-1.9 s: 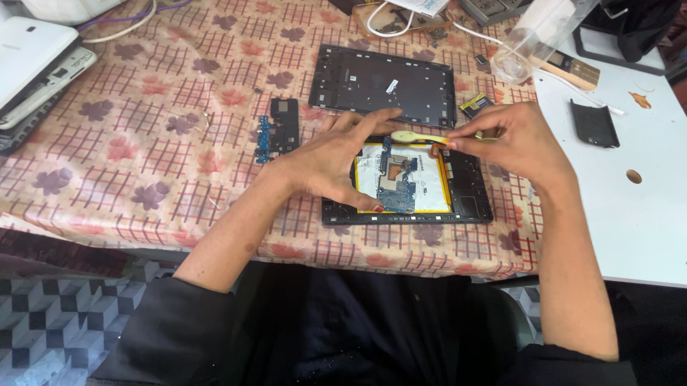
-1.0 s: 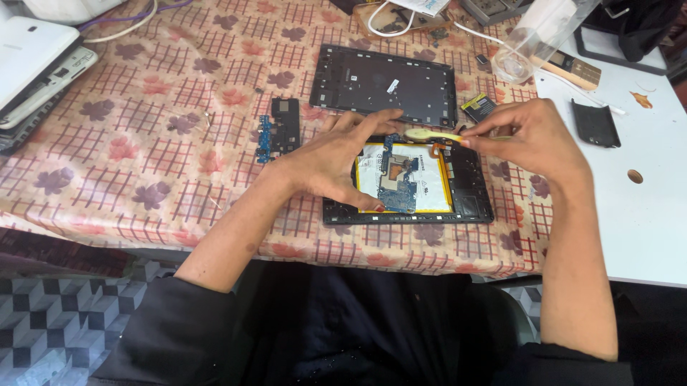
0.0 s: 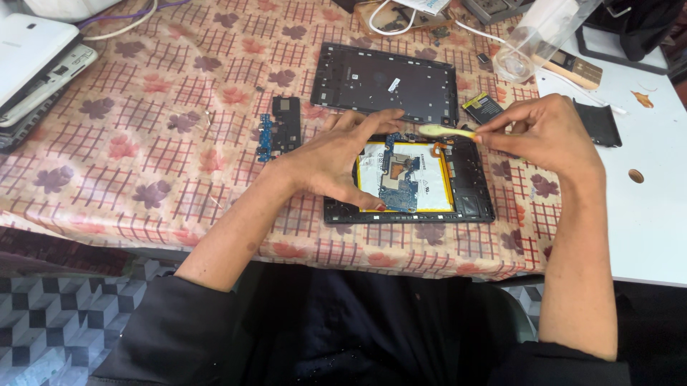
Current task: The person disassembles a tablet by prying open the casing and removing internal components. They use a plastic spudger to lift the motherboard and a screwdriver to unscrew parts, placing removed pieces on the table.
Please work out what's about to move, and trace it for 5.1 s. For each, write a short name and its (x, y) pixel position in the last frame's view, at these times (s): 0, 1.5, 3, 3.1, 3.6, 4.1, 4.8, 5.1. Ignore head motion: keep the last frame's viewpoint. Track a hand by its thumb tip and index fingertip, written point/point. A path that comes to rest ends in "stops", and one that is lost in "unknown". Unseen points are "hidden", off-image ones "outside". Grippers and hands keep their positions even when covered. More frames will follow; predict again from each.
yellow-green and orange toothbrush: (470, 134) (440, 133) (441, 181) (434, 176) (453, 182) (451, 158) (460, 158) (463, 150)
left hand: (374, 214)/(397, 114) (368, 214)/(391, 108) (380, 225)/(396, 118) (378, 231)/(398, 119) (384, 225)/(396, 120) (384, 226)/(395, 122) (378, 215)/(399, 123) (380, 219)/(399, 122)
right hand: (483, 141)/(483, 129) (449, 141)/(448, 128) (452, 184)/(445, 173) (446, 180)/(440, 166) (468, 185)/(459, 173) (468, 164)/(461, 150) (477, 163)/(471, 149) (480, 158)/(476, 145)

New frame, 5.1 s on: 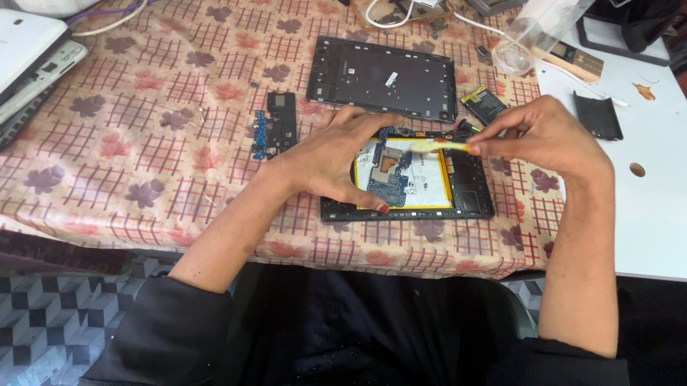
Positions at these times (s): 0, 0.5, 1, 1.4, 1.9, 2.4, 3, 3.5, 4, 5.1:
yellow-green and orange toothbrush: (463, 146) (458, 152) (460, 132) (484, 102) (470, 110) (460, 156) (458, 145) (458, 144) (461, 145) (439, 153)
blue tablet motherboard: (389, 169) (390, 171) (389, 167) (384, 134) (390, 153) (374, 164) (376, 157) (378, 157) (384, 158) (396, 172)
left hand: (378, 216)/(397, 118) (379, 221)/(396, 119) (376, 211)/(399, 121) (364, 135)/(409, 116) (371, 114)/(391, 105) (363, 143)/(382, 125) (379, 166)/(380, 138) (377, 170)/(380, 140) (361, 142)/(385, 99) (378, 205)/(406, 118)
right hand: (480, 153)/(476, 141) (474, 158)/(467, 145) (475, 141)/(474, 129) (494, 110)/(496, 94) (484, 120)/(484, 102) (477, 161)/(470, 146) (474, 151)/(468, 140) (474, 150)/(470, 139) (473, 155)/(462, 137) (455, 160)/(447, 146)

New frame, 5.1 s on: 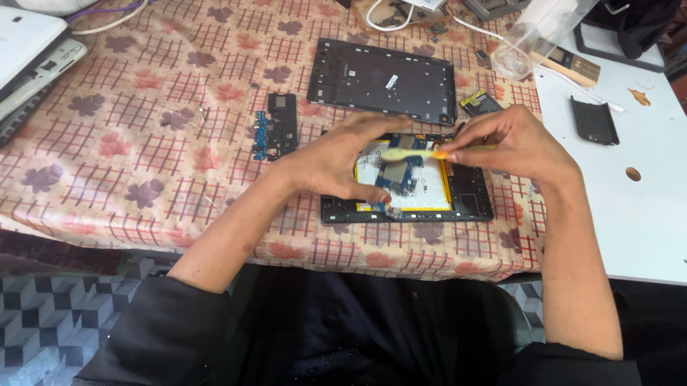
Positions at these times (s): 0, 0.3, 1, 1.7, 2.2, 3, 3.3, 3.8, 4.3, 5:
yellow-green and orange toothbrush: (439, 154) (435, 163) (424, 144) (440, 142) (449, 169) (453, 172) (453, 167) (451, 154) (467, 121) (469, 115)
blue tablet motherboard: (396, 173) (399, 181) (383, 170) (382, 170) (383, 169) (382, 168) (382, 168) (381, 169) (382, 158) (388, 158)
left hand: (378, 205)/(407, 120) (377, 209)/(408, 132) (380, 192)/(401, 94) (378, 194)/(403, 97) (378, 195)/(404, 101) (376, 196)/(403, 104) (378, 195)/(403, 106) (375, 196)/(403, 108) (381, 181)/(404, 97) (369, 158)/(381, 159)
right hand: (455, 161)/(447, 148) (452, 171)/(442, 158) (443, 153)/(438, 144) (463, 153)/(457, 141) (467, 175)/(462, 162) (473, 179)/(468, 166) (474, 170)/(468, 157) (469, 160)/(466, 154) (483, 129)/(481, 117) (483, 126)/(483, 113)

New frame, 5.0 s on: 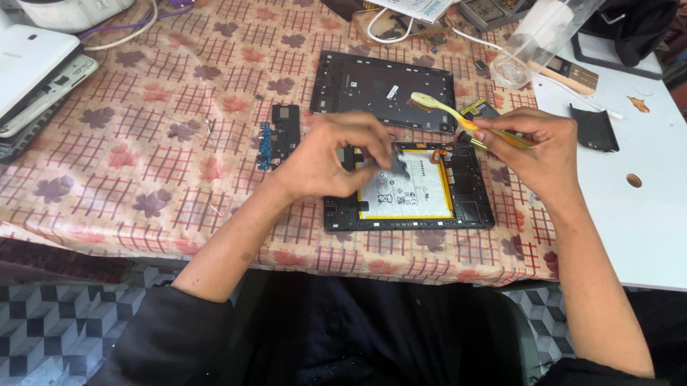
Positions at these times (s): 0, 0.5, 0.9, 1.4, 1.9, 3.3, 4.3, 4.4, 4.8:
yellow-green and orange toothbrush: (467, 123) (452, 160) (451, 178) (451, 169) (454, 169) (451, 187) (464, 191) (471, 183) (463, 187)
blue tablet motherboard: (389, 166) (391, 183) stops
left hand: (370, 167)/(381, 167) (381, 220)/(395, 137) (381, 223)/(391, 129) (380, 219)/(393, 127) (375, 221)/(392, 129) (378, 214)/(394, 135) (380, 195)/(396, 151) (377, 197)/(396, 150) (385, 217)/(396, 149)
right hand: (481, 134)/(480, 122) (472, 167)/(469, 154) (468, 185)/(465, 175) (472, 176)/(469, 167) (476, 176)/(473, 165) (468, 194)/(462, 180) (481, 198)/(478, 189) (490, 191)/(485, 177) (482, 194)/(478, 185)

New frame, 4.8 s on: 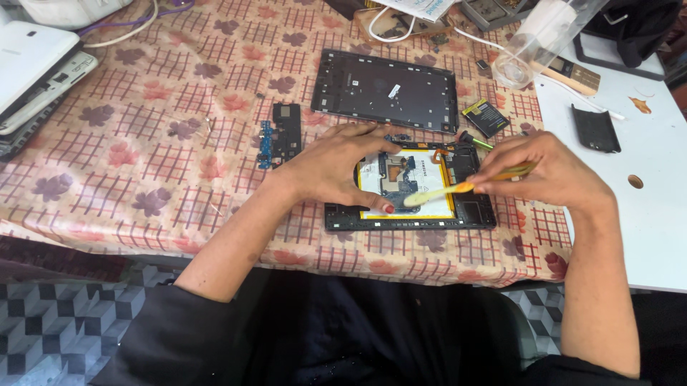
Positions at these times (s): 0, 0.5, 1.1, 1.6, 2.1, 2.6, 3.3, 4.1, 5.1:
yellow-green and orange toothbrush: (464, 187) (443, 166) (438, 168) (441, 152) (449, 149) (458, 150) (468, 158) (461, 167) (468, 151)
left hand: (385, 216)/(396, 148) (381, 219)/(389, 114) (373, 230)/(394, 118) (375, 230)/(393, 115) (377, 227)/(393, 119) (385, 224)/(405, 161) (381, 222)/(390, 160) (379, 225)/(393, 160) (377, 224)/(392, 169)
right hand: (483, 194)/(479, 184) (459, 173)/(457, 162) (455, 170)/(458, 163) (460, 158)/(462, 150) (470, 160)/(472, 149) (475, 162)/(474, 149) (488, 169)/(488, 153) (481, 177)/(478, 162) (484, 161)/(482, 149)

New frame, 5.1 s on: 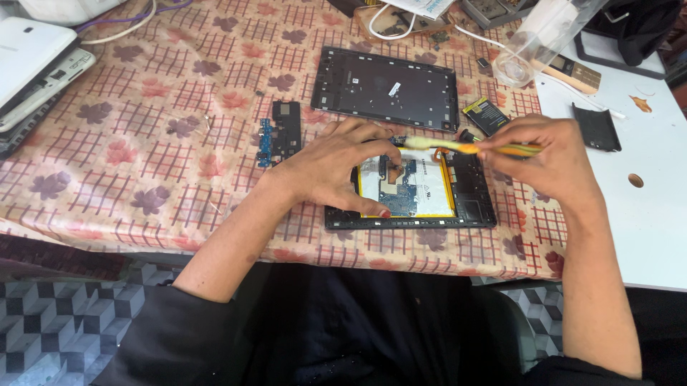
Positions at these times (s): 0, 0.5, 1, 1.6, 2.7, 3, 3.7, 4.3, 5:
yellow-green and orange toothbrush: (468, 148) (471, 135) (461, 129) (463, 129) (459, 132) (460, 133) (467, 126) (443, 212) (471, 173)
blue tablet motherboard: (396, 184) (395, 184) (395, 184) (398, 187) (404, 188) (406, 191) (394, 179) (390, 173) (378, 151)
black plastic speaker cover: (287, 130) (287, 130) (287, 130) (287, 130) (287, 130) (287, 130) (291, 143) (281, 141) (269, 138)
left hand: (376, 222)/(392, 167) (377, 220)/(406, 173) (380, 217)/(405, 171) (388, 218)/(401, 168) (421, 210)/(407, 172) (424, 208)/(414, 168) (321, 147)/(307, 93) (339, 162)/(328, 113) (355, 183)/(365, 162)
right hand: (484, 158)/(482, 146) (484, 145)/(486, 129) (477, 139)/(480, 132) (479, 139)/(481, 128) (475, 141)/(476, 131) (476, 141)/(477, 130) (471, 140)/(473, 113) (422, 206)/(408, 182) (449, 148)/(455, 153)

